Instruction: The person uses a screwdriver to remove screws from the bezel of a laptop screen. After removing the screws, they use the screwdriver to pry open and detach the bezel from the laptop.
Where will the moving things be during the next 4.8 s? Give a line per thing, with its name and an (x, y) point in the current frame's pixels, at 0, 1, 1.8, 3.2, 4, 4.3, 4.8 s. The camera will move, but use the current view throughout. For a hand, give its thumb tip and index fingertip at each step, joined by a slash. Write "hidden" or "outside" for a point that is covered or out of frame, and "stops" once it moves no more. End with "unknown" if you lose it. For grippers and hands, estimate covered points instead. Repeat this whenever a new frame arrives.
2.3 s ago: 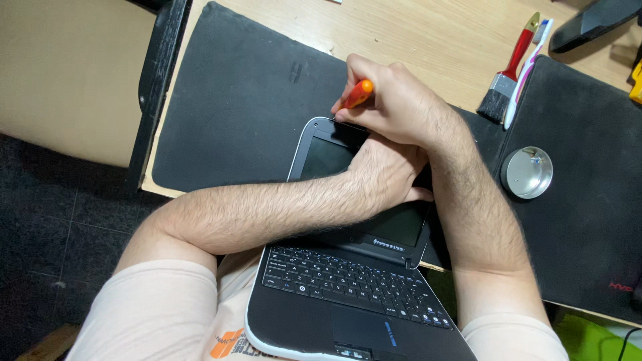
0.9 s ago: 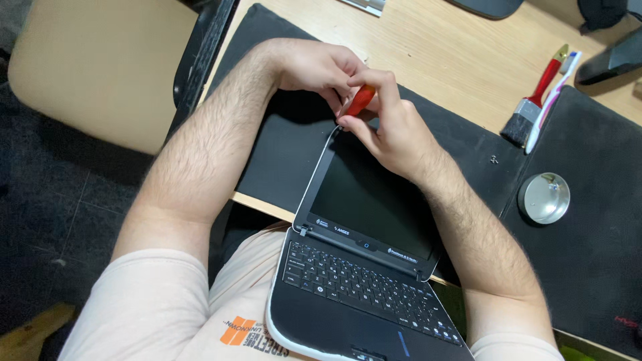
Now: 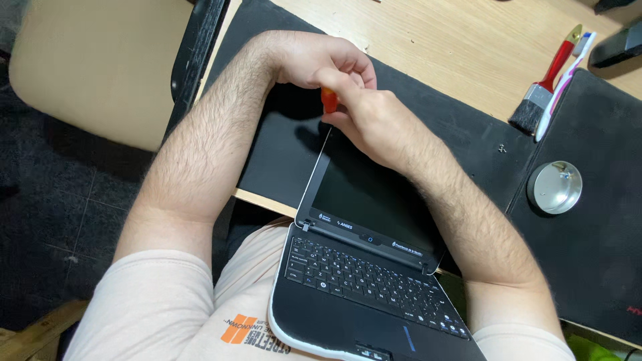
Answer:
orange and red screwdriver: (329, 103) (352, 95) (321, 128) (315, 144) (323, 159) (324, 153) (307, 170)
left hand: (346, 98)/(366, 105) (340, 100)/(353, 105) (340, 112)/(365, 105) (347, 116)/(352, 106) (356, 112)/(349, 119) stops
right hand: (330, 122)/(318, 79) (341, 114)/(344, 66) (321, 145)/(307, 103) (315, 159)/(304, 129) (318, 173)/(311, 134) (315, 168)/(315, 134) (304, 184)/(294, 155)

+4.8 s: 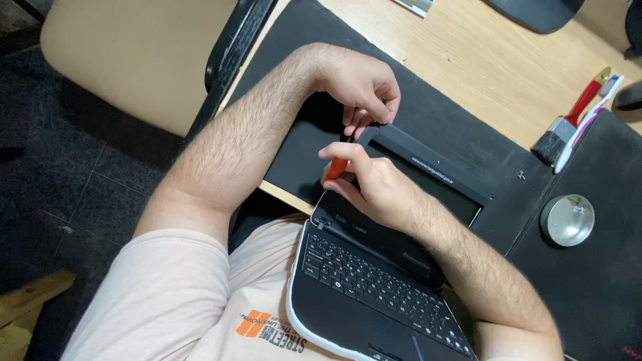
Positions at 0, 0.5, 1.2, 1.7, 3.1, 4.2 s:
orange and red screwdriver: (335, 169) (328, 179) (336, 174) (324, 194) (328, 188) (537, 252)
small black and white laptop: (375, 255) (375, 259) (375, 258) (374, 260) (373, 264) (388, 260)
left hand: (383, 120)/(379, 127) (386, 120)/(378, 125) (380, 129)/(365, 135) (381, 129)/(367, 133) (383, 129)/(368, 135) (413, 172)/(428, 148)
right hand: (330, 183)/(326, 152) (324, 189)/(319, 167) (328, 190)/(332, 162) (321, 203)/(327, 199) (323, 198)/(324, 183) (497, 242)/(525, 249)

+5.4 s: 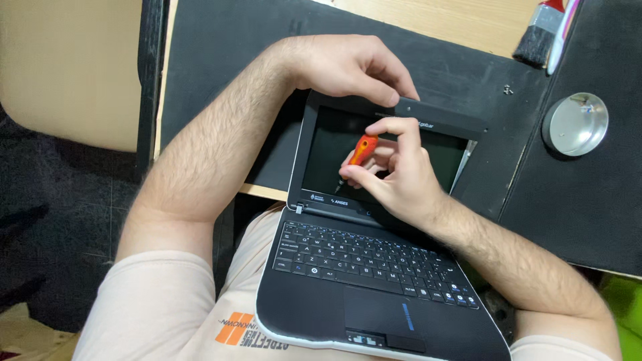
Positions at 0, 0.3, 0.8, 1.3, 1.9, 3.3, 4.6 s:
orange and red screwdriver: (357, 158) (338, 156) (337, 156) (350, 162) (353, 162) (399, 170) (503, 156)
left hand: (395, 103)/(415, 109) (399, 102)/(417, 108) (403, 65)/(416, 113) (394, 78)/(418, 116) (386, 84)/(417, 110) (384, 90)/(419, 111) (343, 103)/(364, 96)
right hand: (344, 171)/(373, 134) (324, 172)/(352, 135) (323, 176)/(348, 133) (338, 181)/(356, 144) (341, 179)/(361, 145) (386, 186)/(407, 151) (495, 169)/(524, 157)

